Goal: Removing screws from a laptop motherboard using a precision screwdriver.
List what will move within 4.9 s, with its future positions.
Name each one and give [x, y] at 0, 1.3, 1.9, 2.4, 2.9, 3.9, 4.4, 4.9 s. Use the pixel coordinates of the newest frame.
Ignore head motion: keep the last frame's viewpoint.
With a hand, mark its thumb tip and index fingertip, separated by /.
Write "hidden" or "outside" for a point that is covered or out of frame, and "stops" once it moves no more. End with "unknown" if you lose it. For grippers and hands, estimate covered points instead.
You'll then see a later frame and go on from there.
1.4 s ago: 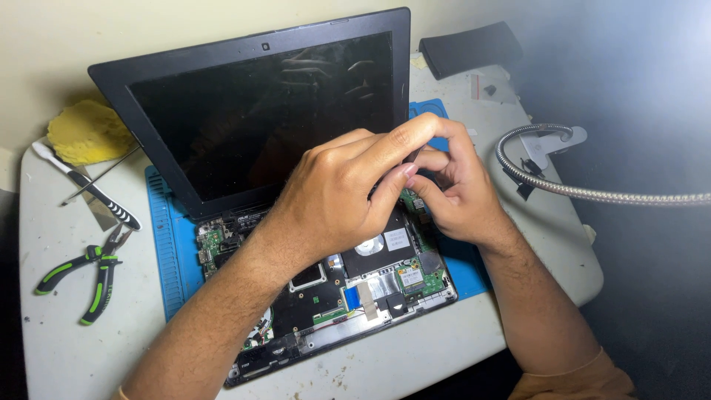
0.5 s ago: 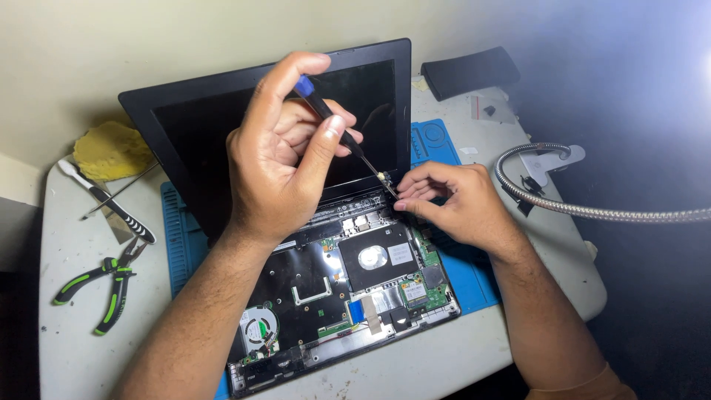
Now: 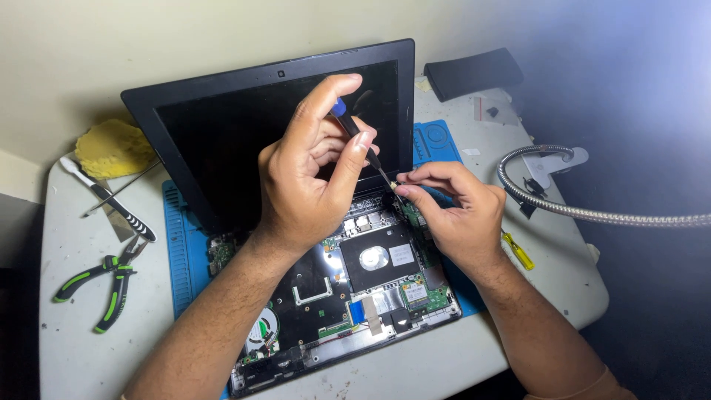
black precision screwdriver with blue cap: [366, 150] [350, 179] [360, 189] [359, 195] [357, 200] [356, 197] hidden hidden
left hand: [362, 132]/[353, 85] [359, 164]/[379, 130] [364, 175]/[392, 151] [364, 183]/[394, 169] [365, 192]/[389, 183] [367, 187]/[365, 165] [377, 194]/[382, 183] [360, 194]/[381, 184]
right hand: [399, 185]/[413, 178] [385, 204]/[378, 183] [356, 226]/[358, 220] [353, 231]/[357, 223] [353, 238]/[358, 223] [364, 205]/[376, 172] [350, 223]/[383, 167] [350, 221]/[385, 154]

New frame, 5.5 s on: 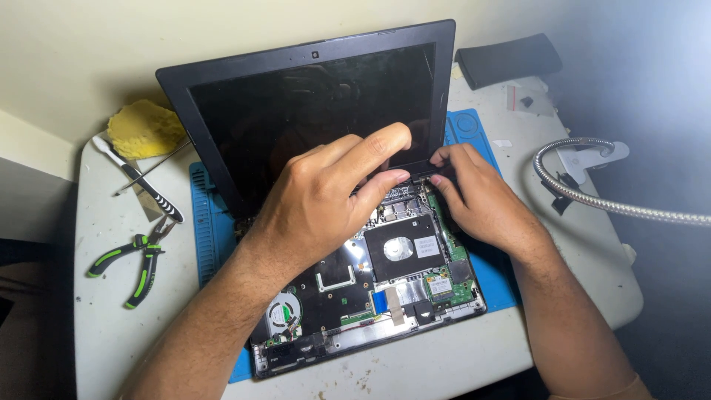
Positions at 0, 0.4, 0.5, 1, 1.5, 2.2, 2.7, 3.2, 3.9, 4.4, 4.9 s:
black precision screwdriver with blue cap: hidden [382, 172] [388, 169] [383, 174] [387, 181] [346, 155] [344, 152] [356, 157] [278, 134] [250, 132] [396, 231]
left hand: [406, 174]/[409, 142] [414, 179]/[404, 144] [398, 175]/[414, 142] [404, 177]/[405, 141] [397, 195]/[417, 147] [365, 142]/[338, 92] [352, 122]/[323, 86] [367, 134]/[341, 96] [291, 94]/[250, 40] [266, 96]/[192, 26] [403, 227]/[422, 186]
right hand: [439, 175]/[436, 164] [457, 162]/[449, 156] [450, 166]/[443, 160] [426, 184]/[417, 177] [401, 209]/[398, 203] [387, 226]/[386, 211] [398, 198]/[400, 194] [389, 204]/[396, 196] [444, 174]/[492, 203] [413, 214]/[410, 190] [431, 205]/[430, 205]

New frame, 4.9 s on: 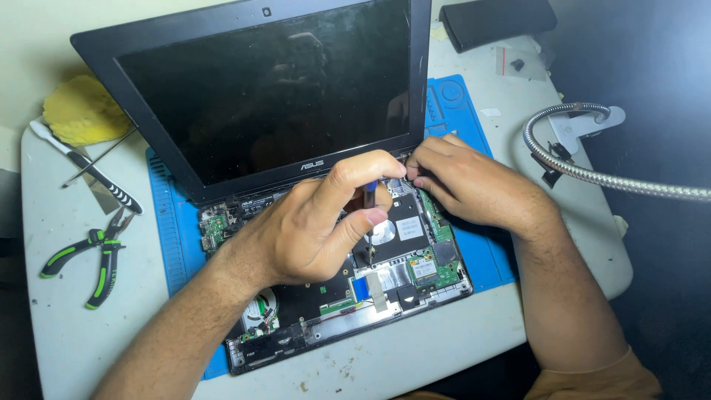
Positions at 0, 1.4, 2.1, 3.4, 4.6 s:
black precision screwdriver with blue cap: [369, 218] hidden hidden hidden [371, 239]
left hand: [378, 213]/[397, 166] [354, 277]/[439, 264] [434, 286]/[431, 270] [404, 271]/[409, 236] [395, 257]/[399, 220]
right hand: [415, 183]/[414, 183] [412, 182]/[414, 181] [407, 177]/[412, 173] [412, 170]/[413, 163] [408, 172]/[412, 164]

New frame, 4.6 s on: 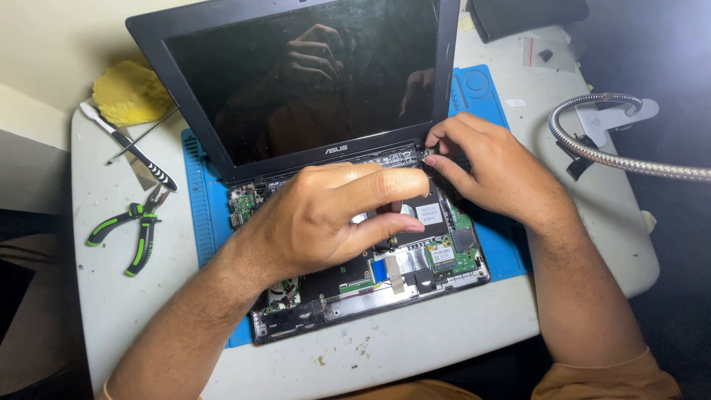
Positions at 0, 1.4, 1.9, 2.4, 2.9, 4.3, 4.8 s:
black precision screwdriver with blue cap: [396, 211] [388, 206] [322, 147] [330, 134] [335, 138] [413, 207] [414, 204]
left hand: [418, 230]/[424, 193] [409, 225]/[411, 183] [321, 125]/[278, 73] [321, 111]/[274, 67] [336, 119]/[296, 74] [421, 215]/[426, 181] [418, 208]/[425, 171]
right hand: [431, 157]/[434, 150] [432, 155]/[434, 149] [408, 220]/[406, 209] [408, 167]/[415, 161] [397, 178]/[397, 167] [438, 185]/[438, 178] [436, 183]/[438, 176]

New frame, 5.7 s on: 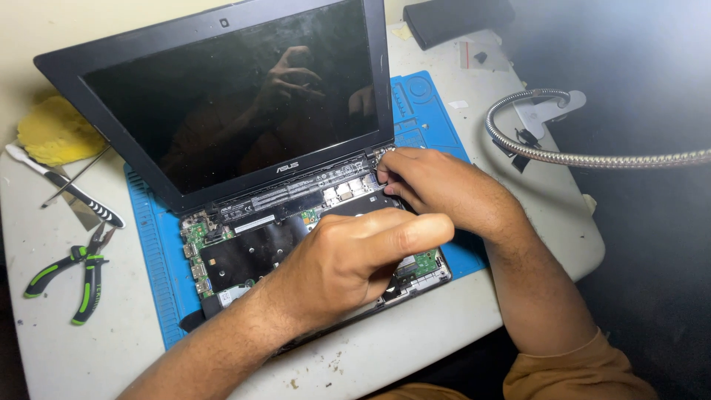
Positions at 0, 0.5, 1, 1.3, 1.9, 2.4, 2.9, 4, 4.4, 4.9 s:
left hand: [381, 248]/[445, 238] [412, 236]/[445, 205] [425, 229]/[427, 194] [418, 228]/[427, 196] [395, 224]/[426, 176] [412, 223]/[420, 193] [380, 201]/[391, 152] [359, 199]/[389, 153] [367, 205]/[396, 160] [383, 210]/[404, 170]
right hand: [389, 184]/[391, 185] [395, 171]/[394, 172] [393, 180]/[391, 180] [395, 176]/[388, 174] [414, 214]/[429, 217] [408, 217]/[398, 206] [413, 207]/[401, 205] [406, 242]/[412, 248] [409, 243]/[419, 244] [410, 246]/[427, 244]

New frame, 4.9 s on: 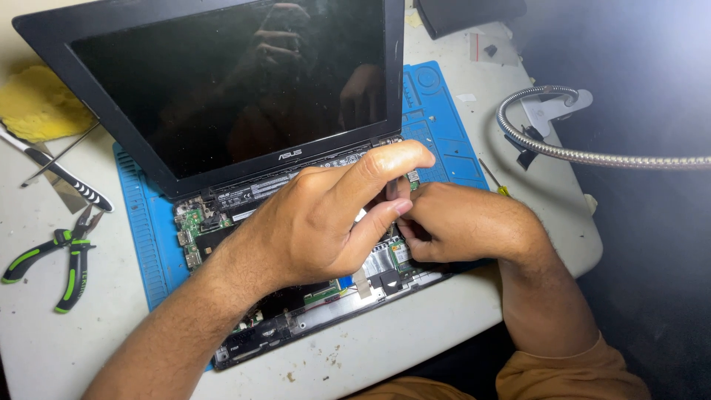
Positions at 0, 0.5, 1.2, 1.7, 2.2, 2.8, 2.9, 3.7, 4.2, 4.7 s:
black precision screwdriver with blue cap: [392, 193] [400, 201] [338, 154] [296, 117] [304, 122] [315, 126] [315, 128] [330, 146] [245, 116] [318, 154]
left hand: [398, 203]/[424, 162] [403, 205]/[427, 166] [335, 136]/[297, 69] [289, 86]/[222, 16] [297, 93]/[237, 24] [310, 102]/[253, 34] [313, 104]/[258, 37] [329, 128]/[289, 54] [242, 87]/outside [320, 138]/[295, 61]
right hand: [414, 241]/[431, 240] [426, 231]/[434, 232] [391, 224]/[393, 217] [445, 141]/[449, 172] [422, 156]/[417, 154] [387, 174]/[397, 166] [386, 173]/[396, 166] [387, 185]/[393, 178] [421, 246]/[396, 223] [436, 239]/[426, 229]

